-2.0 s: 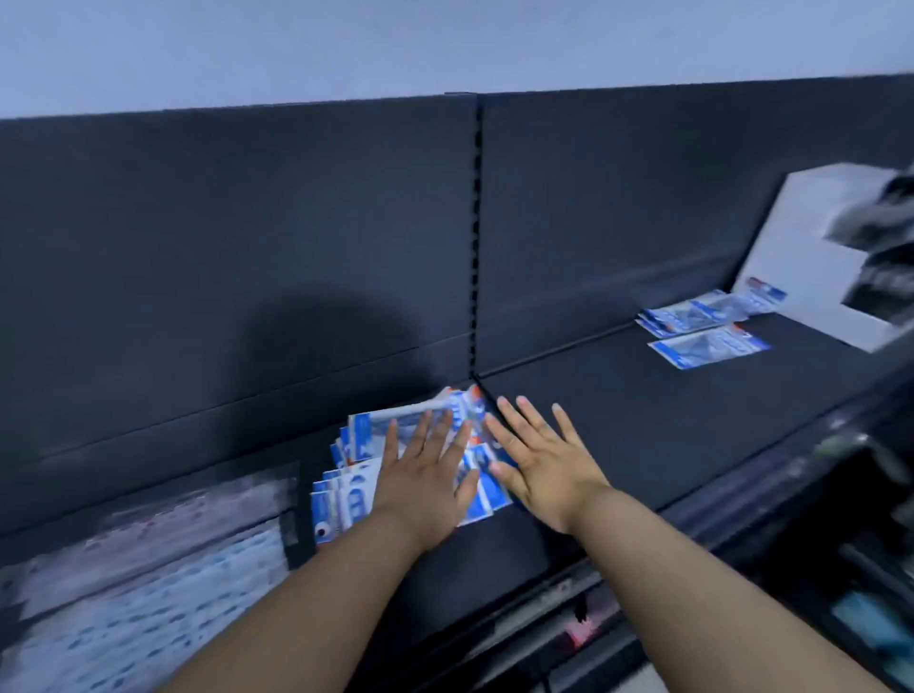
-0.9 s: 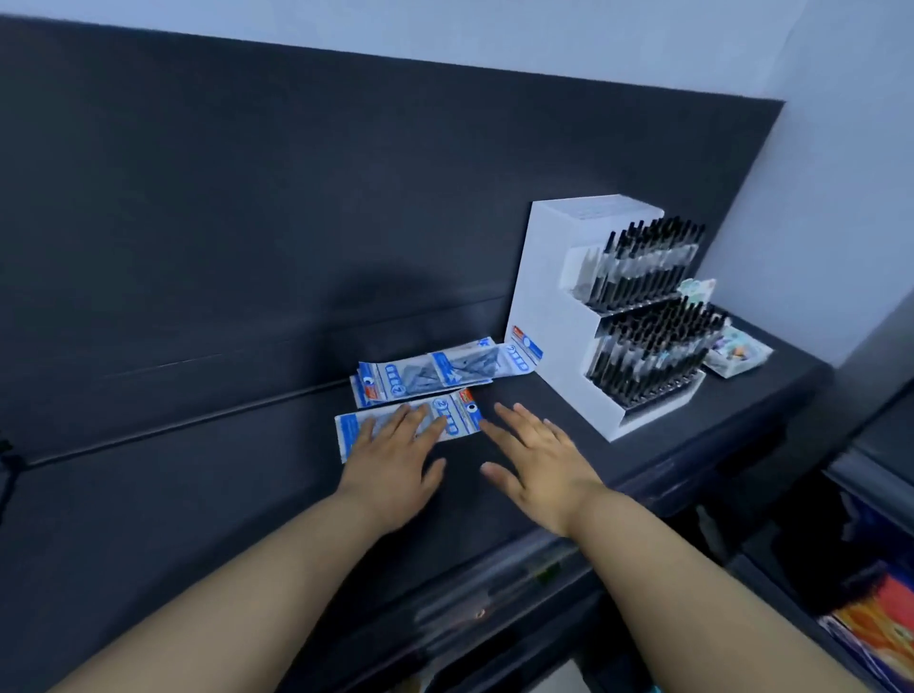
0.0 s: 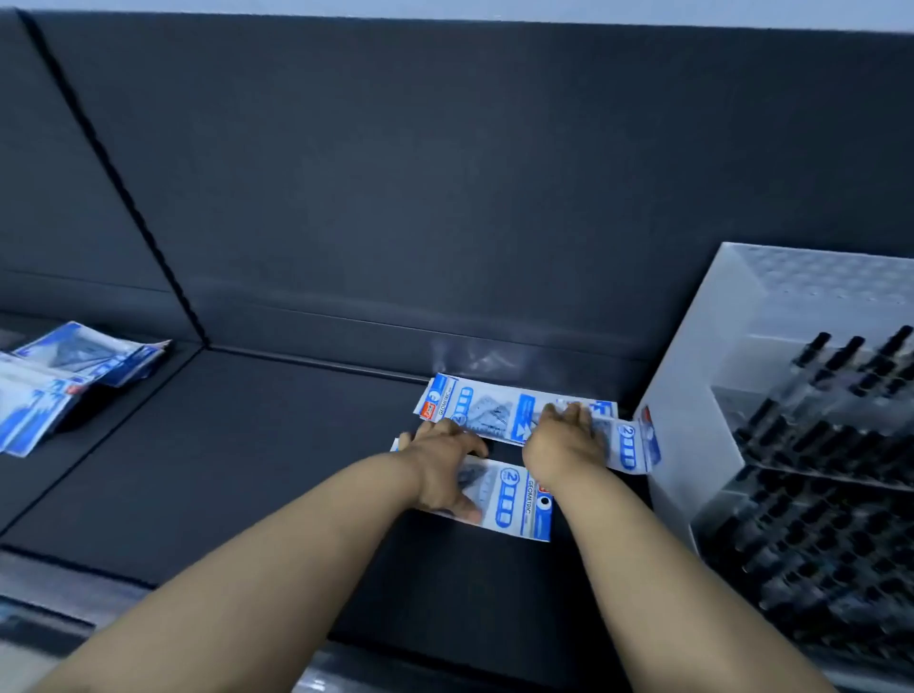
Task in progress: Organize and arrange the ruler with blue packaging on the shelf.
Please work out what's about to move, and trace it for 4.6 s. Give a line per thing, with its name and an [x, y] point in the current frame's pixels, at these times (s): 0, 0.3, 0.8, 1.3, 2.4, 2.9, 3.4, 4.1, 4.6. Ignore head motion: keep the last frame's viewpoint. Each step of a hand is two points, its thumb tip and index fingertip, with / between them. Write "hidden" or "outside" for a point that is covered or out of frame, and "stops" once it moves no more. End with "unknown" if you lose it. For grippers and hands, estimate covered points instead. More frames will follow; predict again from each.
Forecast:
left hand: [480, 515]/[487, 451] [476, 516]/[477, 458] [488, 457]/[494, 409] [486, 454]/[499, 411] [500, 459]/[495, 433] [454, 461]/[464, 451] [462, 466]/[460, 453] [458, 474]/[464, 457] [472, 455]/[501, 398]
right hand: [545, 437]/[555, 399] [529, 428]/[541, 399] [497, 419]/[491, 431] [520, 431]/[525, 398] [530, 453]/[512, 440] [521, 441]/[532, 410] [525, 400]/[527, 409] [560, 478]/[524, 487] [552, 445]/[508, 448]

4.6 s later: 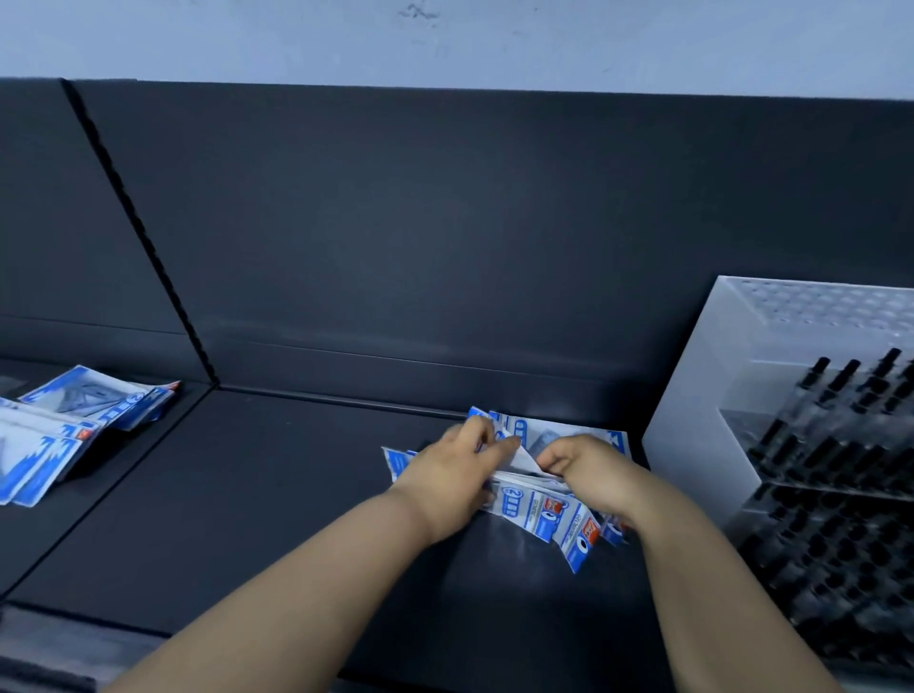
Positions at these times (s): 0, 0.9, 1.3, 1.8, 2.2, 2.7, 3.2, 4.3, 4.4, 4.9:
blue-packaged triangle ruler sets: [514, 496] [526, 499] [506, 502] [511, 499] [515, 500] [504, 494] [430, 490] outside outside outside
left hand: [492, 484]/[518, 427] [488, 489]/[490, 445] [469, 490]/[471, 466] [475, 487]/[478, 457] [483, 489]/[495, 447] [475, 493]/[486, 435] [409, 487]/[403, 450] outside outside outside
right hand: [569, 471]/[527, 476] [572, 451]/[549, 458] [546, 463]/[562, 437] [571, 476]/[562, 480] [544, 463]/[545, 481] [542, 506]/[545, 480] [471, 483]/[471, 464] outside outside outside/[13, 404]

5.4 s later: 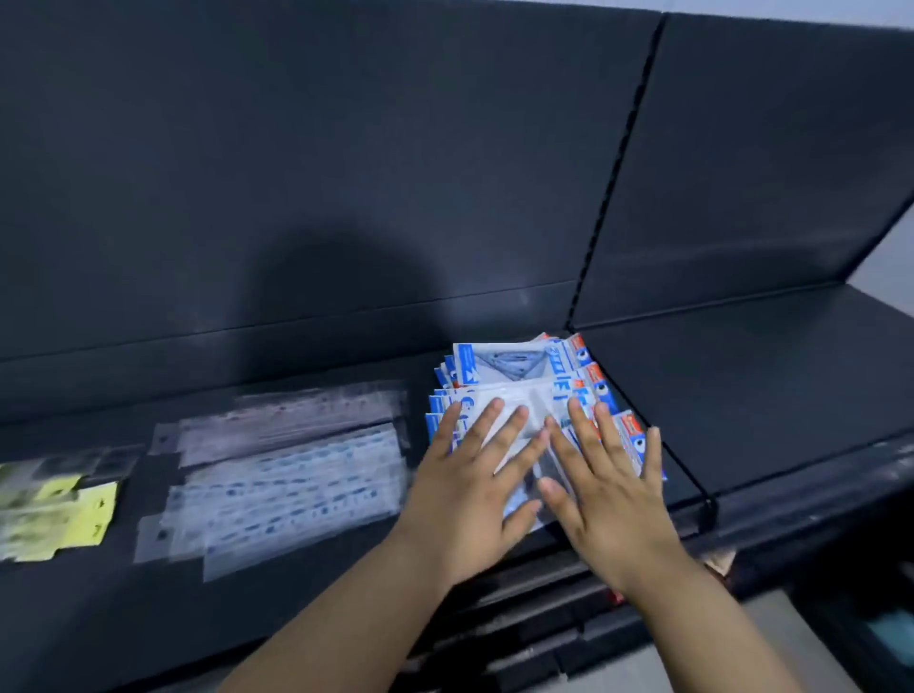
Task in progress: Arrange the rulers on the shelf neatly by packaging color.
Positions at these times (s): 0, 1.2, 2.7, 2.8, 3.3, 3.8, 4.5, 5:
blue-packaged triangle ruler sets: [543, 479] outside hidden hidden hidden hidden hidden hidden
yellow-packaged rulers: [50, 512] [50, 512] outside outside outside outside outside outside
left hand: [534, 500]/[535, 437] outside outside outside outside outside outside outside
right hand: [546, 465]/[555, 421] outside [2, 555]/[59, 461] outside/[62, 459] outside/[43, 462] outside/[7, 471] outside/[11, 474] outside/[13, 496]

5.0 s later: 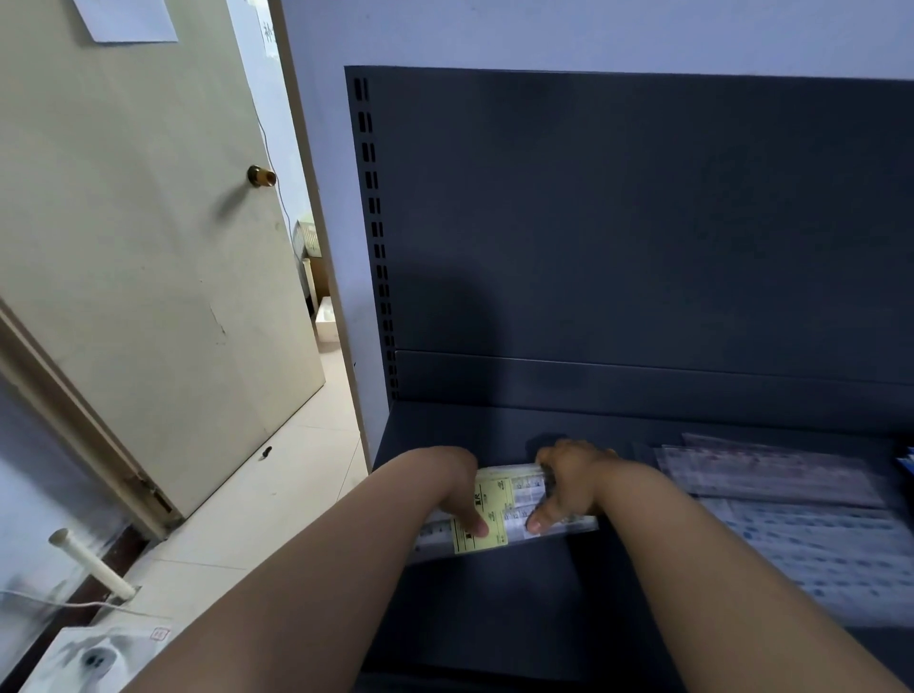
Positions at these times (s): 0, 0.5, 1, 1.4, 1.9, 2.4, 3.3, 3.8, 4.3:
yellow-packaged rulers: [497, 509] [497, 512] [503, 493] [503, 493] [501, 495] [491, 512] [502, 512] [496, 498] [477, 491]
left hand: [485, 533]/[468, 485] [487, 535]/[471, 485] [436, 490]/[447, 436] [463, 487]/[470, 445] [485, 497]/[494, 457] [475, 512]/[492, 477] [489, 515]/[499, 472] [476, 499]/[494, 456] [447, 486]/[440, 424]
right hand: [528, 529]/[532, 472] [527, 531]/[536, 485] [554, 502]/[557, 457] [569, 468]/[587, 428] [619, 459]/[605, 449] [589, 522]/[583, 502] [554, 492]/[541, 494] [601, 458]/[600, 468] [539, 470]/[539, 470]

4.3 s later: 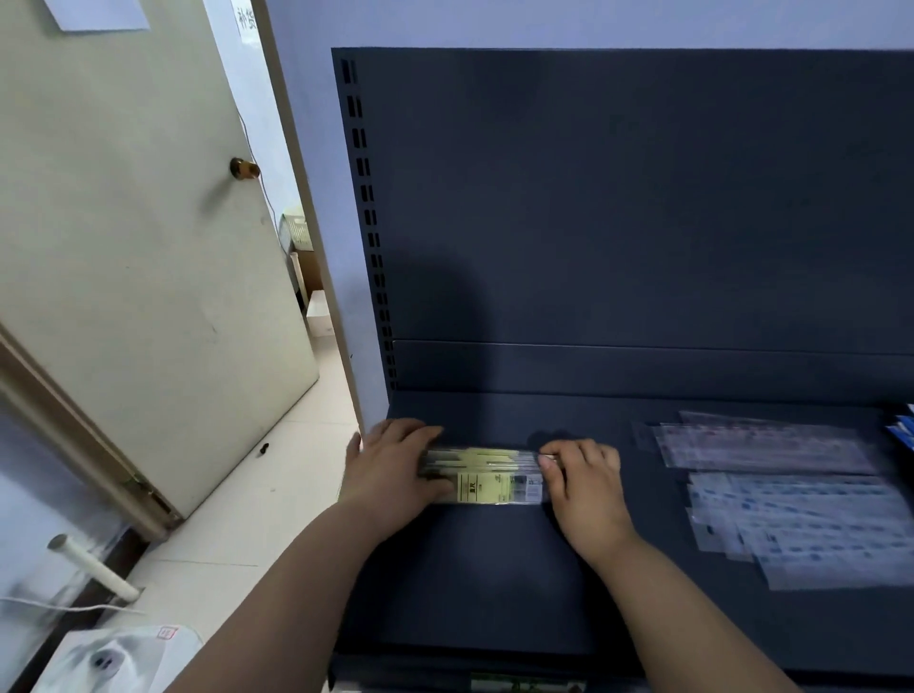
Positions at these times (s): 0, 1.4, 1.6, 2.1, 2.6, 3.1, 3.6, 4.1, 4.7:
yellow-packaged rulers: [483, 476] [494, 485] [491, 474] [495, 468] [500, 469] [493, 470] [491, 463] [496, 453] [497, 459]
left hand: [451, 473]/[441, 412] [488, 490]/[482, 437] [482, 475]/[485, 437] [492, 474]/[490, 423] [493, 473]/[501, 419] [485, 468]/[479, 415] [463, 461]/[477, 419] [476, 454]/[481, 402] [481, 452]/[480, 409]
right hand: [542, 453]/[541, 454] [579, 453]/[577, 463] [547, 450]/[544, 451] [593, 429]/[595, 414] [580, 436]/[589, 419] [524, 481]/[538, 451] [530, 458]/[514, 417] [542, 456]/[524, 408] [542, 461]/[527, 410]

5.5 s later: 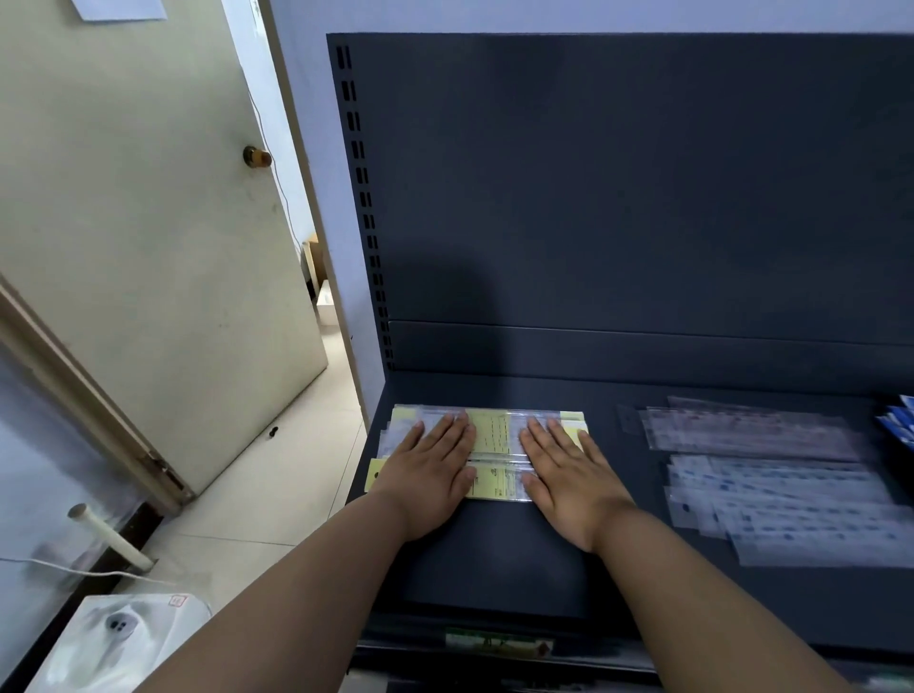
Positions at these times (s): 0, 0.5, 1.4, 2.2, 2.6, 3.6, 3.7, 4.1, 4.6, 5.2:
pink rulers in clear sleeves: [750, 432] [750, 432] [750, 432] [750, 432] [757, 428] [717, 408] stops
left hand: [472, 462]/[473, 415] [474, 478]/[474, 429] [526, 506]/[524, 448] [801, 485]/[774, 433] [749, 426]/[735, 383] [701, 417]/[689, 373] [693, 417]/[679, 376] [698, 411]/[670, 368] stops
right hand: [541, 478]/[523, 419] [541, 492]/[526, 429] [585, 526]/[608, 455] [891, 487]/[879, 428] [824, 435]/[810, 381] [785, 408]/[764, 379] [787, 409]/[767, 382] [800, 415]/[777, 379] [774, 419]/[763, 385] [781, 405]/[761, 379]

